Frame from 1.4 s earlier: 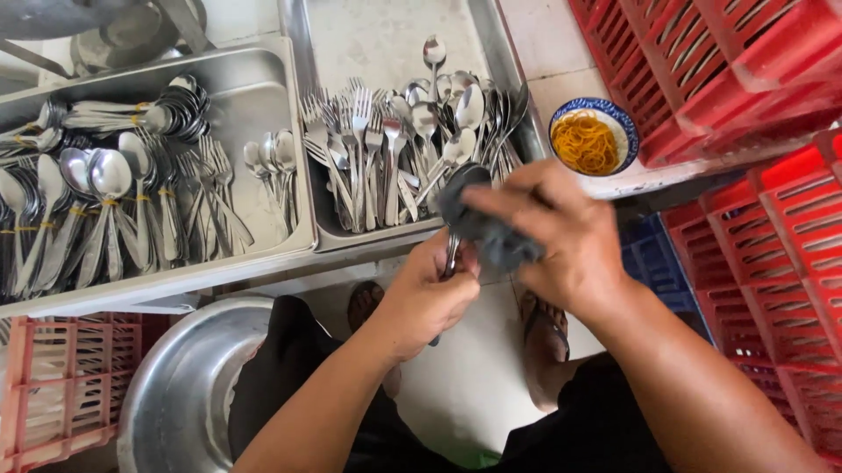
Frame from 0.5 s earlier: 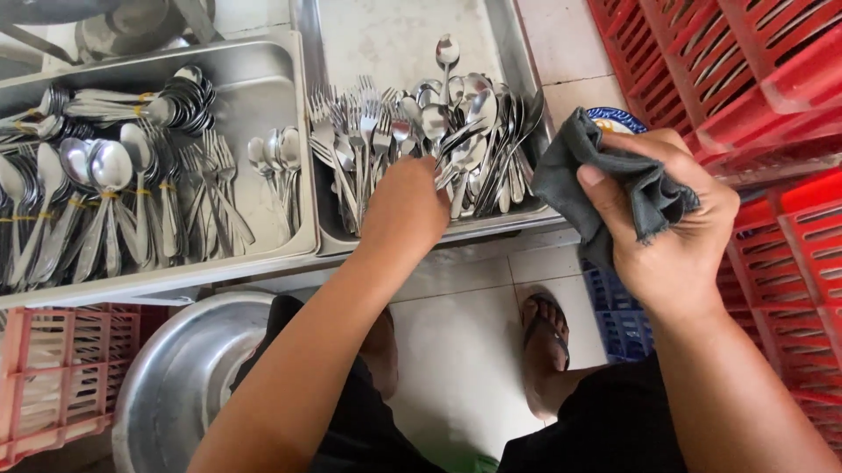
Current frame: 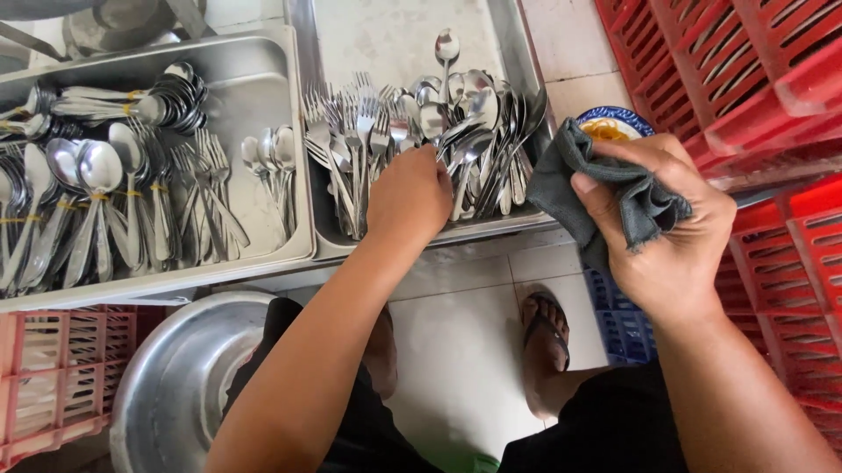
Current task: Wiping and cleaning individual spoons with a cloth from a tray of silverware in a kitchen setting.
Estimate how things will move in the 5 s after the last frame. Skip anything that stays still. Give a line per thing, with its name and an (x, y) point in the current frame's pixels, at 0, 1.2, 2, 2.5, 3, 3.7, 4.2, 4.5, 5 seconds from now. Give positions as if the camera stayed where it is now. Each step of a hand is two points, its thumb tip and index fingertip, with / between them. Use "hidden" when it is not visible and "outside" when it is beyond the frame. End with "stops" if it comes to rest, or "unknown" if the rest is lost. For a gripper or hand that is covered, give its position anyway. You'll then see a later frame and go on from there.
dark grey cloth: (603, 191) (517, 225) (512, 234) (524, 215) (505, 239) (507, 228) (514, 233) (518, 217) (501, 238)
bunch of steel spoons: (458, 138) (452, 200) (446, 206) (445, 208) (432, 208) (428, 204) (433, 205) (433, 204) (423, 207)
left hand: (433, 173)/(433, 187) (489, 248)/(495, 242) (481, 250)/(487, 248) (479, 251)/(481, 236) (470, 244)/(472, 246) (467, 243)/(470, 237) (473, 247)/(472, 244) (475, 245)/(478, 232) (466, 247)/(466, 233)
right hand: (578, 178)/(599, 149) (533, 249)/(517, 187) (534, 254)/(506, 197) (555, 252)/(524, 178) (519, 249)/(496, 197) (523, 243)/(500, 186) (520, 245)/(507, 192) (543, 236)/(521, 174) (515, 245)/(494, 197)

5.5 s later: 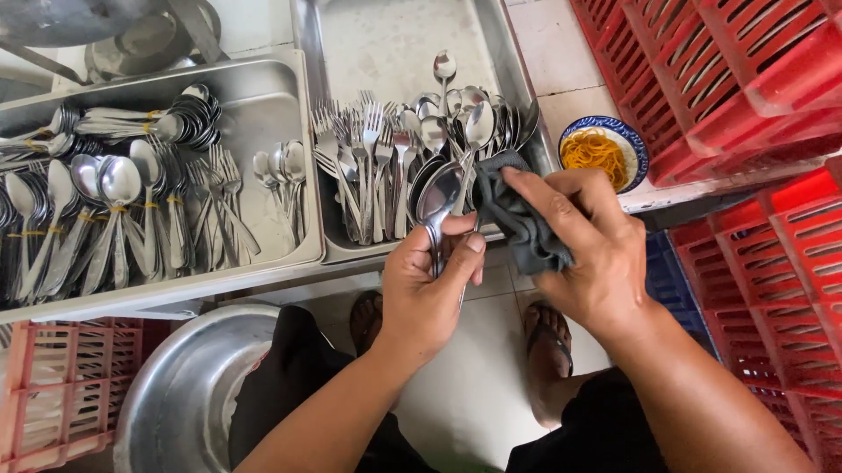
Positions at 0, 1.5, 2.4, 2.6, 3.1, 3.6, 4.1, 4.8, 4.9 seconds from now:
dark grey cloth: (516, 215) (509, 235) (518, 235) (491, 261) (486, 251) (490, 255) (504, 249) (530, 220) (535, 217)
bunch of steel spoons: (435, 208) (429, 205) (419, 187) (393, 181) (384, 182) (375, 177) (377, 177) (430, 189) (436, 191)
left hand: (474, 242)/(476, 231) (471, 238)/(473, 228) (460, 221)/(453, 221) (437, 215)/(431, 205) (436, 214)/(430, 208) (431, 206)/(422, 202) (432, 207)/(426, 205) (463, 223)/(466, 205) (468, 225)/(475, 211)
right hand: (554, 253)/(516, 177) (517, 250)/(494, 197) (505, 232)/(506, 190) (464, 272)/(465, 229) (459, 264)/(475, 220) (463, 268)/(474, 249) (476, 260)/(480, 235) (501, 221)/(511, 193) (507, 219)/(521, 192)

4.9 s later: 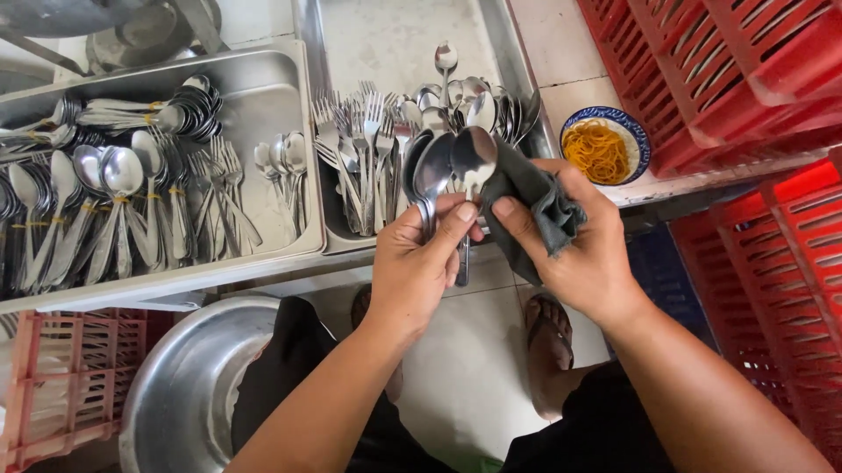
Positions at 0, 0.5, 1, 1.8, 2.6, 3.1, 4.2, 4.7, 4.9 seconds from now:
dark grey cloth: (533, 204) (544, 197) (567, 194) (562, 210) (546, 224) (569, 211) (567, 214) (565, 206) (539, 225)
bunch of steel spoons: (434, 179) (444, 180) (467, 211) (466, 214) (447, 208) (464, 223) (452, 213) (460, 215) (452, 211)
left hand: (466, 212)/(473, 199) (470, 215)/(480, 213) (494, 239)/(508, 223) (491, 245)/(504, 230) (485, 247)/(438, 268) (499, 255)/(503, 240) (491, 248)/(489, 240) (494, 248)/(496, 246) (491, 248)/(488, 249)
right hand: (505, 206)/(519, 180) (522, 193)/(538, 167) (541, 184)/(553, 160) (532, 201)/(551, 178) (509, 222)/(533, 196) (533, 206)/(555, 188) (529, 209)/(546, 187) (537, 197)/(545, 176) (510, 224)/(525, 200)

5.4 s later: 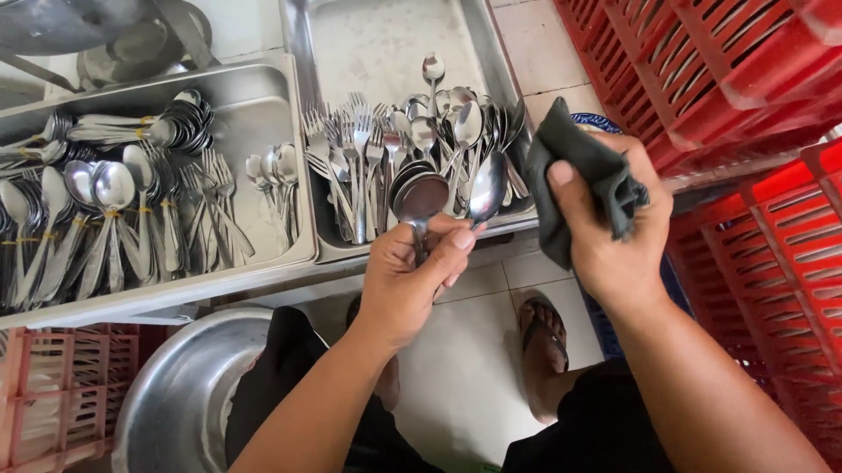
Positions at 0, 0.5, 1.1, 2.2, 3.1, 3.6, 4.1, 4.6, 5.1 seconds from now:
dark grey cloth: (584, 177) (550, 205) (509, 219) (511, 239) (505, 207) (504, 215) (501, 216) (506, 209) (492, 220)
bunch of steel spoons: (421, 204) (447, 215) (420, 194) (370, 176) (420, 193) (418, 190) (415, 189) (415, 190) (406, 189)
left hand: (462, 240)/(471, 232) (477, 246)/(486, 248) (457, 223)/(463, 206) (431, 202)/(436, 192) (468, 228)/(469, 220) (466, 227)/(470, 219) (463, 227)/(468, 219) (461, 226)/(466, 217) (458, 220)/(463, 215)
right hand: (561, 168)/(576, 148) (525, 194)/(541, 173) (482, 218)/(494, 187) (473, 231)/(478, 205) (491, 202)/(494, 174) (496, 212)/(487, 185) (494, 219)/(482, 188) (495, 214)/(489, 174) (486, 231)/(473, 189)

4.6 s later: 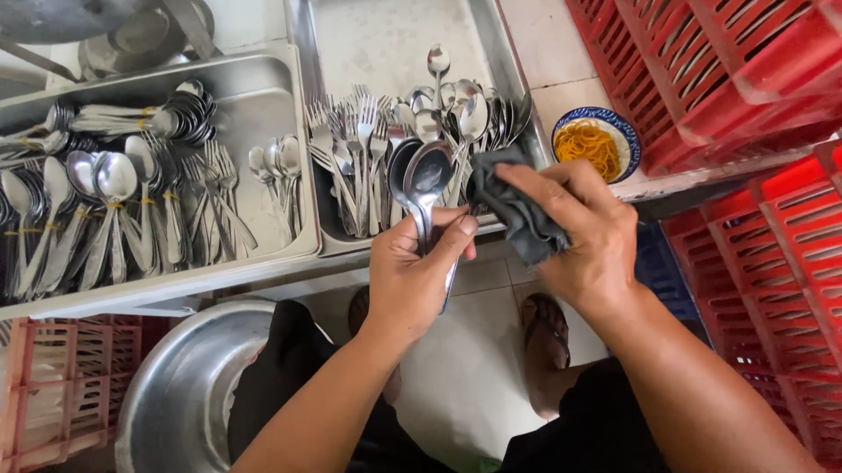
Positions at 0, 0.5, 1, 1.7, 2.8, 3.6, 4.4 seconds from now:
dark grey cloth: (516, 208) (501, 218) (513, 209) (547, 199) (514, 224) (513, 217) (595, 175)
bunch of steel spoons: (422, 187) (413, 186) (417, 183) (437, 185) (450, 183) (466, 212) (427, 162)
left hand: (470, 224)/(474, 215) (467, 218)/(472, 213) (469, 219)/(473, 211) (479, 230)/(484, 232) (461, 214)/(457, 256) (469, 252)/(473, 267) (442, 203)/(451, 213)
right hand: (505, 212)/(499, 171) (494, 230)/(482, 186) (506, 219)/(496, 174) (513, 195)/(533, 154) (503, 222)/(505, 186) (502, 215)/(508, 179) (574, 155)/(580, 134)

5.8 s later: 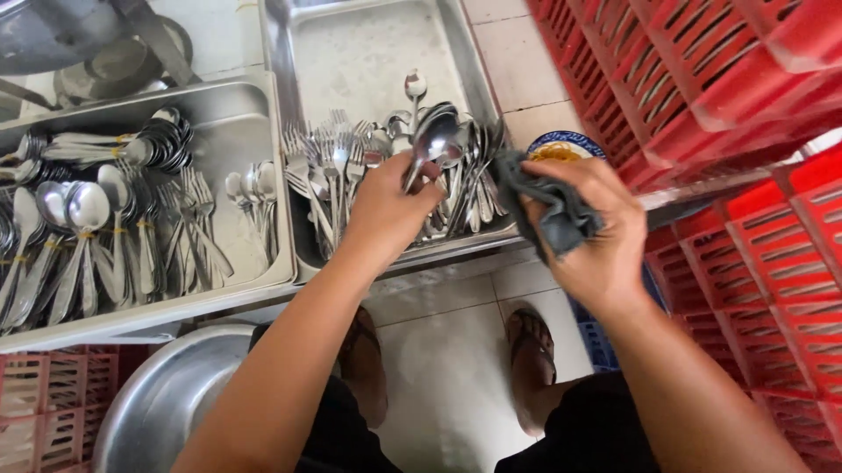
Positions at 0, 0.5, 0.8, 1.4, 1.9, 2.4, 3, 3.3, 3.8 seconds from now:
dark grey cloth: (547, 205) (507, 245) (512, 249) (514, 246) (518, 254) (505, 262) (519, 241) (502, 267) (510, 248)
bunch of steel spoons: (432, 142) (435, 210) (447, 223) (453, 238) (456, 245) (446, 245) (453, 250) (444, 247) (446, 252)
left hand: (434, 188)/(439, 185) (457, 252)/(462, 243) (463, 264)/(465, 254) (459, 273)/(469, 259) (470, 279)/(481, 271) (458, 271)/(475, 269) (463, 270)/(485, 263) (456, 275)/(474, 281) (459, 270)/(482, 273)
right hand: (527, 193)/(532, 166) (493, 235)/(489, 205) (500, 237)/(493, 209) (499, 238)/(495, 207) (496, 241)/(488, 217) (482, 248)/(479, 229) (504, 229)/(500, 206) (482, 255)/(472, 232) (500, 242)/(488, 210)

